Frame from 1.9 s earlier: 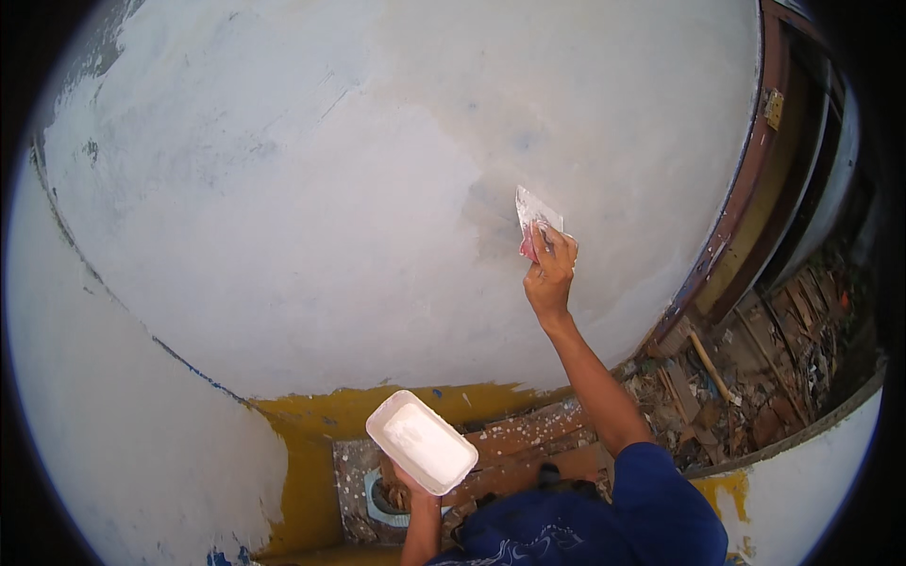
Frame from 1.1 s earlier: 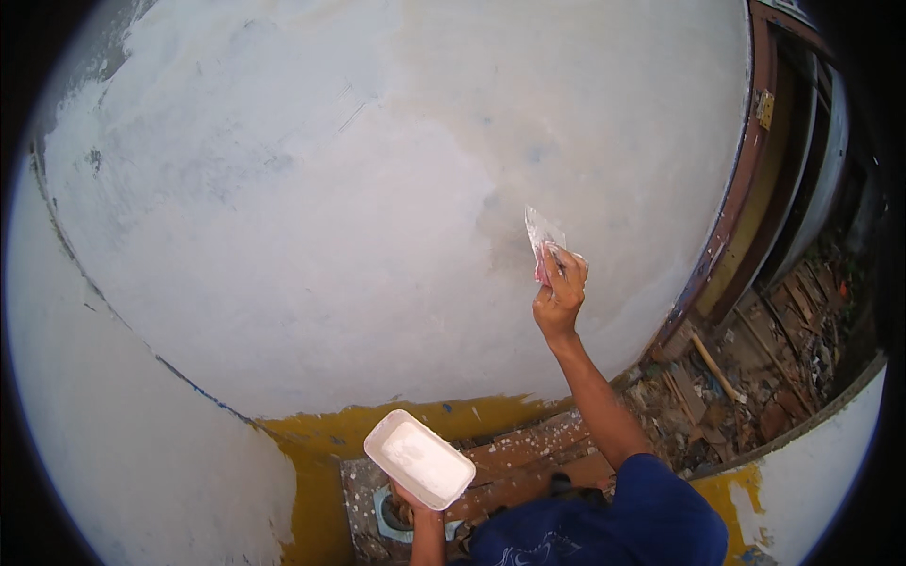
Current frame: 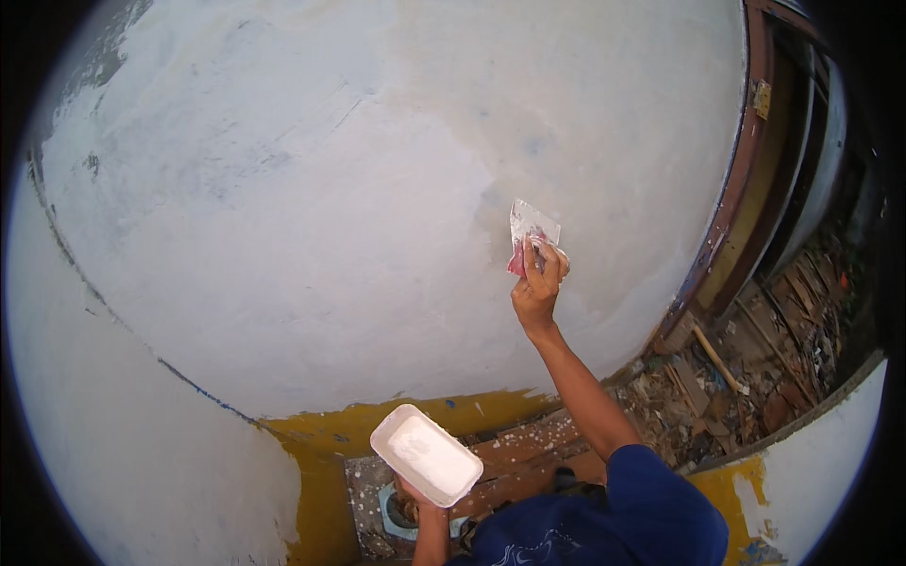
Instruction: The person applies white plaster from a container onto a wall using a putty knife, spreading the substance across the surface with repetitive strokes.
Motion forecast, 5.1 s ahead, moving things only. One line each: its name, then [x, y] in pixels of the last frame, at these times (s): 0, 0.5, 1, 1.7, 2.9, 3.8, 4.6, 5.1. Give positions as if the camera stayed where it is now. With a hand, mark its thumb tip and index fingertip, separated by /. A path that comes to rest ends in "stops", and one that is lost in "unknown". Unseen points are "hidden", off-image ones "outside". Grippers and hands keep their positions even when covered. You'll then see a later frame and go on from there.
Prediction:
red plastic putty knife: [535, 233] [544, 232] [502, 281] [480, 366] [496, 411] [473, 435] [491, 417] [519, 391]
rectangular tub of white plaster: [426, 456] [427, 455] [429, 455] [439, 449] [491, 444] [487, 440] [492, 430] [491, 426]
left hand: [394, 463]/[416, 435] [395, 462]/[417, 434] [401, 460]/[421, 433] [405, 455]/[423, 429] [456, 450]/[476, 426] [449, 445]/[471, 421] [455, 432]/[476, 412] [450, 428]/[476, 406]
right hand: [526, 275]/[516, 242] [551, 266]/[540, 230] [517, 306]/[499, 280] [503, 380]/[485, 361] [496, 431]/[486, 403] [485, 441]/[479, 421] [499, 428]/[495, 413] [528, 384]/[516, 370]

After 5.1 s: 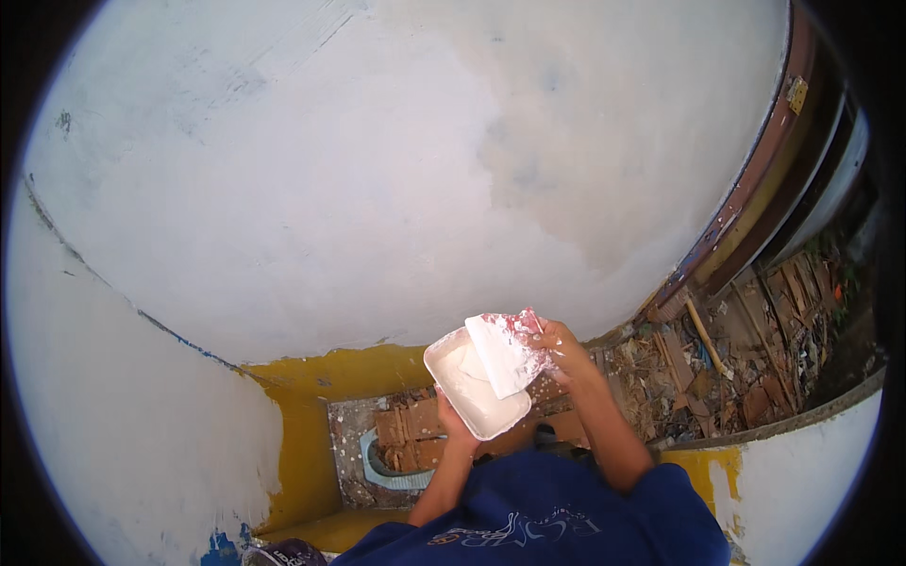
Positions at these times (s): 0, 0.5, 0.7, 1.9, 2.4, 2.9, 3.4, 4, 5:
red plastic putty knife: [510, 350] [549, 108] [468, 96] [472, 38] [477, 84] [438, 125] outside [413, 46] [478, 3]
rectangular tub of white plaster: [477, 382] [444, 384] [430, 395] [426, 401] [423, 405] [424, 407] [420, 405] [421, 406] [413, 416]
left hand: [435, 382]/[463, 359] [404, 390]/[428, 362] [392, 401]/[413, 372] [391, 410]/[412, 382] [386, 417]/[405, 388] [386, 417]/[406, 388] [382, 420]/[399, 390] [387, 421]/[404, 392] [383, 428]/[400, 398]
right hand: [521, 342]/[509, 326] [542, 132]/[544, 112] [437, 144]/[438, 100] [480, 93]/[458, 54] [493, 113]/[456, 86] [458, 135]/[424, 122] [431, 19]/[388, 3] [438, 62]/[402, 52] [488, 39]/[455, 15]

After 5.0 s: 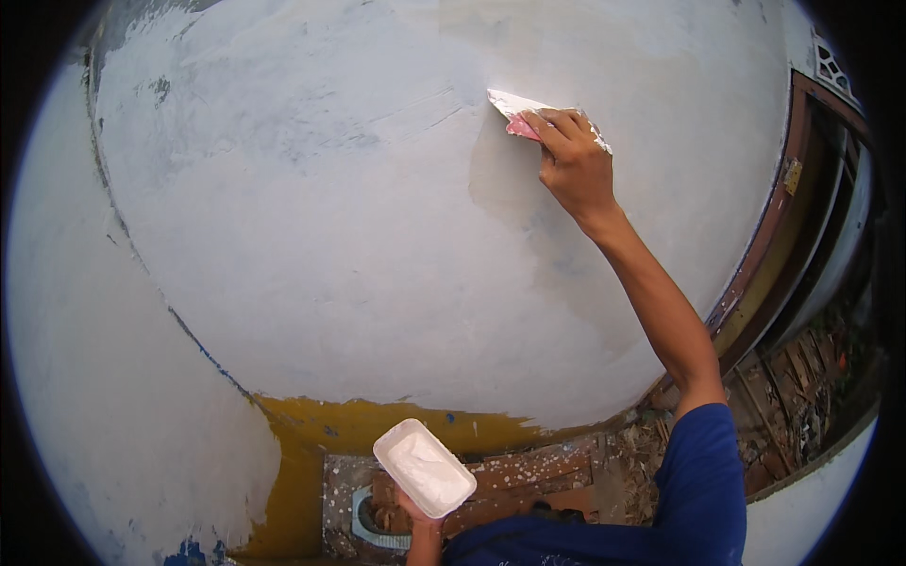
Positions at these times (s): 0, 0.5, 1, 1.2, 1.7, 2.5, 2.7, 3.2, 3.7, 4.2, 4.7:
red plastic putty knife: [541, 117] [580, 150] [539, 248] [518, 257] [525, 233] [535, 266] [547, 256] [592, 217] [530, 284] [512, 317] [529, 306]
right hand: [544, 148]/[524, 125] [586, 178]/[568, 151] [544, 278]/[529, 252] [523, 289]/[504, 265] [536, 267]/[514, 241] [545, 290]/[529, 266] [560, 278]/[547, 252] [596, 247]/[589, 213] [538, 306]/[525, 281] [528, 337]/[514, 313] [537, 329]/[523, 303]

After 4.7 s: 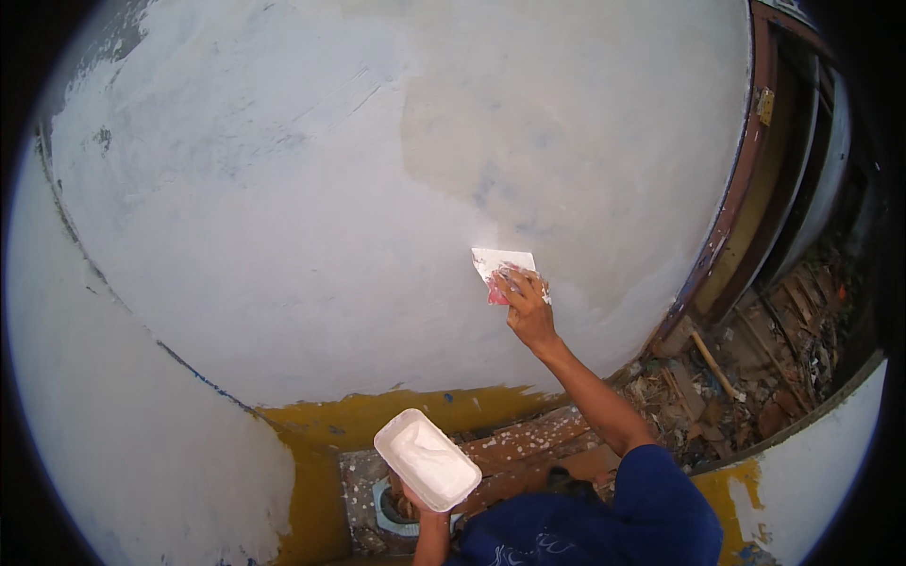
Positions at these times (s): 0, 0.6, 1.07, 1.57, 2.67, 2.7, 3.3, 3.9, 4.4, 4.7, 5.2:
red plastic putty knife: [507, 273] [507, 288] [503, 285] [495, 238] [482, 224] [472, 240] [489, 252] [478, 256] [489, 184] [546, 59] [469, 194]
right hand: [520, 296]/[499, 271] [518, 311]/[500, 286] [512, 311]/[491, 285] [502, 272]/[478, 243] [482, 261]/[463, 230] [476, 275]/[455, 245] [498, 286]/[472, 254] [495, 278]/[465, 248] [510, 215]/[474, 178] [555, 101]/[528, 59] [480, 240]/[446, 207]

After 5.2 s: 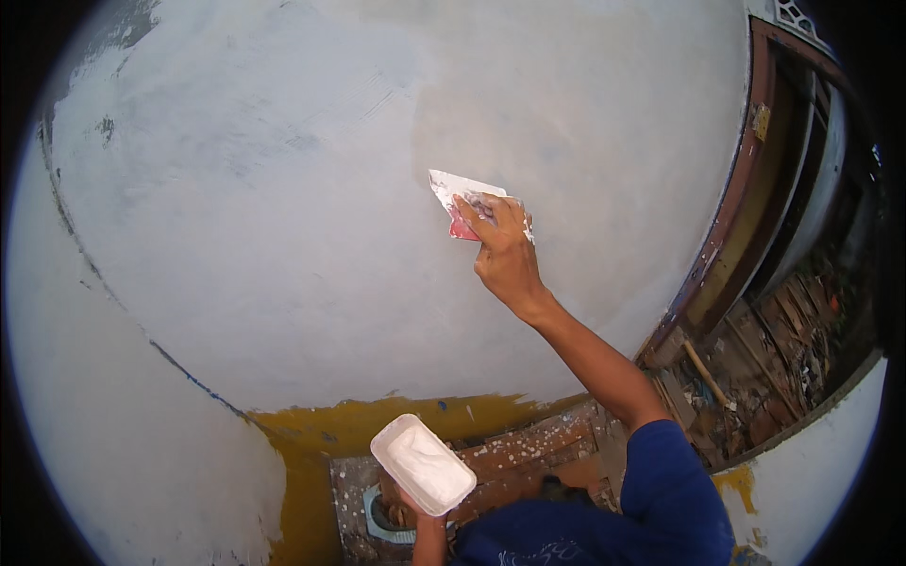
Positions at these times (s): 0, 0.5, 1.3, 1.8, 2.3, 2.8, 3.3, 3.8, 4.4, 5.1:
red plastic putty knife: [474, 202] [478, 279] [455, 430] [478, 414] [492, 378] [460, 408] [466, 410] [474, 407] [466, 357] [385, 61]
rectangular tub of white plaster: [423, 464] [421, 473] [452, 439] [473, 432] [466, 416] [464, 415] [468, 418] [477, 421] [448, 436] [423, 445]
left hand: [394, 474]/[418, 446] [391, 483]/[415, 454] [424, 454]/[439, 426] [442, 448]/[458, 421] [431, 432]/[450, 401] [435, 430]/[449, 405] [438, 435]/[452, 411] [444, 437]/[458, 414] [415, 453]/[431, 425] [392, 462]/[408, 436]
right hand: [483, 248]/[452, 214] [494, 303]/[479, 277] [472, 442]/[465, 430] [486, 414]/[479, 409] [500, 362]/[488, 361] [471, 413]/[470, 406] [471, 414]/[467, 406] [476, 400]/[472, 398] [485, 342]/[469, 341] [374, 108]/[364, 88]

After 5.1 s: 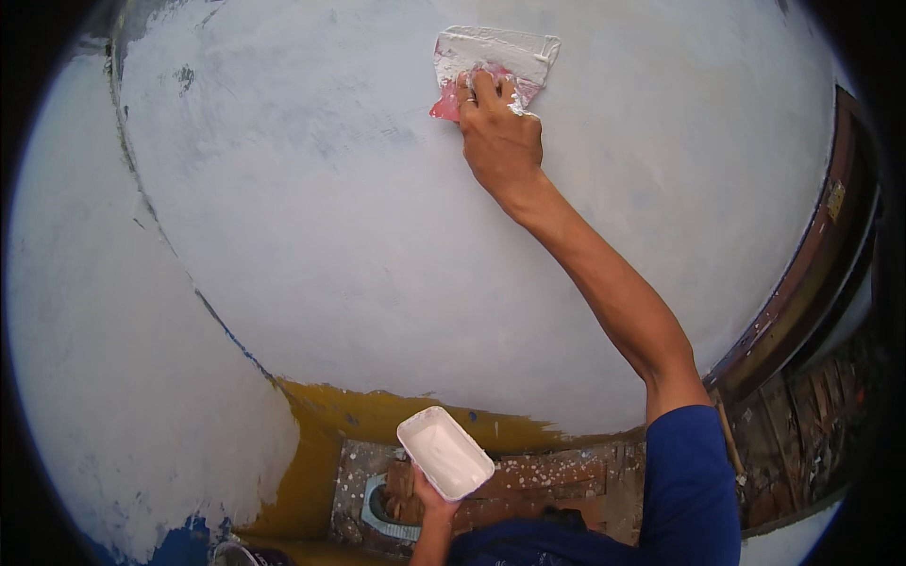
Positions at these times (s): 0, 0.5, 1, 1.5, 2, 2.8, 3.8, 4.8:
red plastic putty knife: [493, 71] [486, 124] [472, 170] [430, 164] [450, 39] [443, 145] [439, 88] [445, 165]
rectangular tub of white plaster: [444, 453] [447, 463] [450, 474] [471, 514] [457, 534] [435, 514] stops
right hand: [474, 116]/[467, 93] [488, 147]/[478, 129] [472, 193]/[472, 184] [429, 195]/[422, 179] [439, 79]/[435, 68] [470, 160]/[460, 152] [469, 94]/[452, 80] [458, 174]/[445, 156]

